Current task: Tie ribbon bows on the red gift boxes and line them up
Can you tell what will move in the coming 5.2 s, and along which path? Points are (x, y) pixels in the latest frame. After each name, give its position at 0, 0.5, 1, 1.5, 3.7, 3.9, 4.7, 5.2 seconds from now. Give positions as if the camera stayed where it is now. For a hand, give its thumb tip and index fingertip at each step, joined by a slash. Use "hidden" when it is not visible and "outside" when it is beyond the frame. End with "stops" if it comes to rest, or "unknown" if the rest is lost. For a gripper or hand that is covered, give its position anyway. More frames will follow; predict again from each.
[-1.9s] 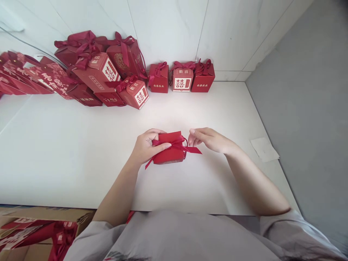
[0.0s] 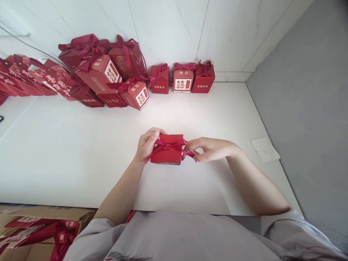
red gift box with ribbon bow and round gold emblem: (167, 149) (171, 148) (175, 155) (176, 137) (176, 116) (175, 114) (176, 113) (175, 116)
left hand: (158, 132)/(158, 147) (153, 134)/(164, 132) (165, 172)/(172, 131) (174, 154)/(169, 123) (165, 118)/(165, 112) (165, 117)/(166, 112) (163, 117)/(166, 109) (158, 113)/(167, 111)
right hand: (197, 159)/(199, 159) (191, 141)/(197, 140) (196, 167)/(190, 163) (186, 154)/(180, 127) unknown

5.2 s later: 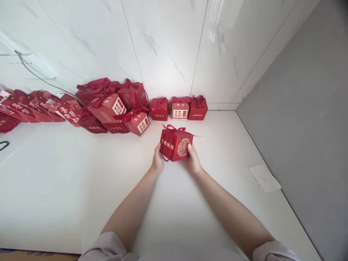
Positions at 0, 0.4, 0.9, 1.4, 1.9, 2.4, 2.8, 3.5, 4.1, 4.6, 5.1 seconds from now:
red gift box with ribbon bow and round gold emblem: (176, 144) (178, 144) (172, 141) (173, 141) (173, 141) (180, 138) (178, 137) (179, 137) (180, 137) (177, 137) (174, 138)
left hand: (160, 142)/(168, 138) (163, 145)/(168, 135) (160, 141)/(169, 135) (161, 140)/(169, 136) (161, 140)/(170, 136) (166, 146)/(166, 132) (166, 143)/(167, 141) (168, 142)/(167, 141) (168, 142)/(171, 141) (166, 140)/(165, 134) (163, 143)/(165, 134)

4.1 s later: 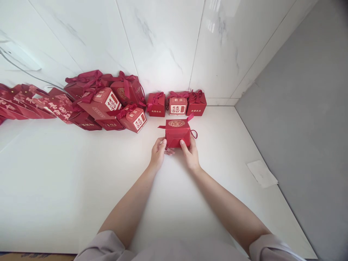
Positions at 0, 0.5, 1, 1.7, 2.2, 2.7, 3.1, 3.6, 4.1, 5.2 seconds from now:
red gift box with ribbon bow and round gold emblem: (178, 134) (175, 134) (172, 135) (174, 138) (174, 137) (170, 136) (168, 134) (174, 137) (174, 137) (160, 135)
left hand: (166, 139)/(168, 139) (163, 138)/(162, 132) (160, 140)/(162, 132) (161, 140)/(167, 133) (161, 139)/(167, 133) (155, 139)/(165, 135) (156, 139)/(176, 140) (159, 137)/(174, 141) (162, 138)/(177, 138) (152, 136)/(172, 139)
right hand: (183, 141)/(187, 129) (184, 147)/(182, 138) (186, 142)/(184, 132) (184, 143)/(182, 132) (184, 143)/(181, 134) (188, 143)/(184, 132) (182, 147)/(183, 134) (171, 152)/(191, 133) (170, 152)/(187, 133) (167, 158)/(187, 136)

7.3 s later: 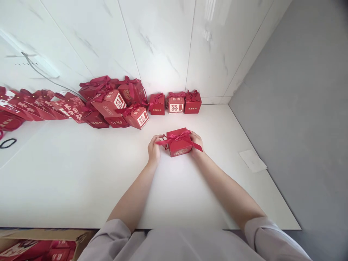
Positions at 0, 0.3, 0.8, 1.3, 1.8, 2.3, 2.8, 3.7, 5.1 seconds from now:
red gift box with ribbon bow and round gold emblem: (179, 142) (177, 146) (178, 144) (172, 150) (173, 151) (173, 152) (173, 152) (175, 153) (175, 147)
left hand: (158, 138)/(163, 137) (160, 136)/(161, 134) (172, 138)/(170, 141) (167, 135)/(170, 137) (167, 145)/(161, 147) (173, 147)/(160, 147) (173, 148)/(160, 147) (164, 157)/(160, 148) (146, 141)/(143, 138)
right hand: (188, 134)/(185, 133) (199, 131)/(193, 134) (169, 164)/(162, 163) (183, 164)/(180, 155) (184, 163)/(182, 165) (189, 155)/(195, 138) (185, 163)/(186, 164) (190, 151)/(187, 153) (199, 142)/(198, 140)

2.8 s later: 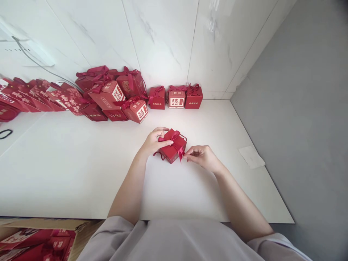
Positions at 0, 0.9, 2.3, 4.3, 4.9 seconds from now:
red gift box with ribbon bow and round gold emblem: (172, 146) (174, 147) (174, 142) (170, 143) (164, 155)
left hand: (172, 142)/(159, 141) (163, 150)/(159, 142) (145, 134)/(141, 131) (152, 132)/(151, 131) (171, 176)/(172, 142)
right hand: (184, 157)/(185, 158) (189, 145)/(186, 148) (199, 136)/(197, 134) (173, 160)/(181, 134) (189, 146)/(181, 151)

